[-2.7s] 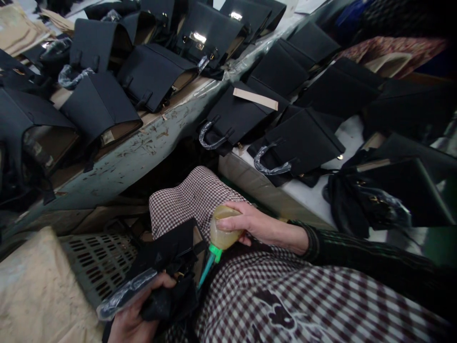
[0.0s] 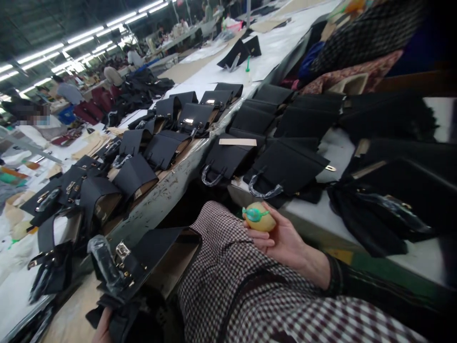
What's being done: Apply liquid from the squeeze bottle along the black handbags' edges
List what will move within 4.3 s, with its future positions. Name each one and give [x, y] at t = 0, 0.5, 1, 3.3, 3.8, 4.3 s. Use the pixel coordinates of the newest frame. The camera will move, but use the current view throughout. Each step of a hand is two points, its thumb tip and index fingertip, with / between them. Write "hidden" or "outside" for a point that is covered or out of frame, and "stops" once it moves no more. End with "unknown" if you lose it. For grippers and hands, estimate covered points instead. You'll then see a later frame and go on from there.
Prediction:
squeeze bottle with green nozzle: [259, 218] [439, 223] outside hidden hidden [175, 243]
right hand: [260, 204]/[249, 216] outside/[396, 208] outside unknown

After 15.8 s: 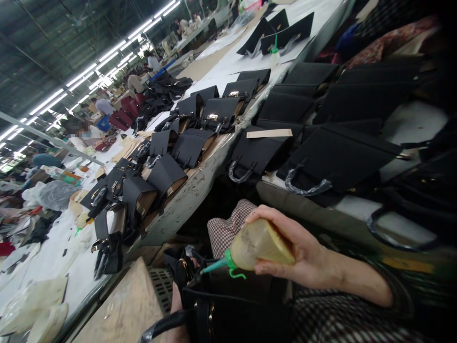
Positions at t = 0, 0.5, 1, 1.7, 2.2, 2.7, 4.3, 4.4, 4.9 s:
squeeze bottle with green nozzle: [257, 248] [267, 240] [263, 222] [253, 218] [253, 223] [262, 223] [280, 243] [282, 246] [281, 236]
black handbag with wrapped handles: hidden hidden hidden [229, 285] [228, 286] [229, 287] [232, 294] [233, 294] [229, 292]
right hand: [254, 269]/[248, 223] [266, 262]/[263, 215] [259, 234]/[256, 209] [248, 232]/[244, 207] [251, 238]/[244, 210] [257, 239]/[250, 212] [279, 258]/[267, 233] [282, 262]/[268, 236] [276, 242]/[271, 226]

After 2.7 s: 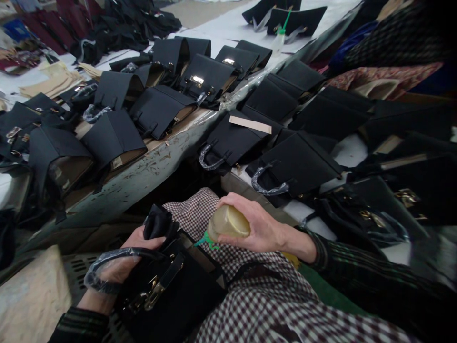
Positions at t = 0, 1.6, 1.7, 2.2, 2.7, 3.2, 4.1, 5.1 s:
squeeze bottle with green nozzle: [227, 224] [238, 245] [240, 248] [241, 237] [235, 214] [215, 219] [221, 230] [227, 253]
black handbag with wrapped handles: [171, 284] [173, 291] [174, 292] [170, 297] [168, 273] [168, 278] [169, 289] [174, 291]
left hand: [168, 238]/[167, 229] [171, 240]/[166, 233] [171, 240]/[166, 233] [167, 247]/[161, 242] [169, 265]/[161, 262] [172, 287]/[170, 279] [172, 319]/[173, 297] [174, 318]/[175, 298]
right hand: [217, 242]/[217, 209] [233, 261]/[227, 233] [235, 265]/[228, 236] [235, 243]/[232, 223] [227, 221]/[230, 202] [210, 226]/[210, 210] [215, 235]/[216, 220] [221, 253]/[224, 244]

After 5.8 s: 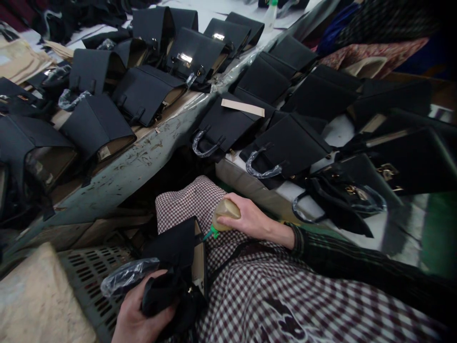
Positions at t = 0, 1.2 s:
squeeze bottle with green nozzle: [225, 215] [226, 251]
black handbag with wrapped handles: [175, 270] [164, 276]
left hand: [174, 295]/[168, 277] [159, 303]/[151, 286]
right hand: [219, 220]/[222, 206] [220, 259]/[219, 235]

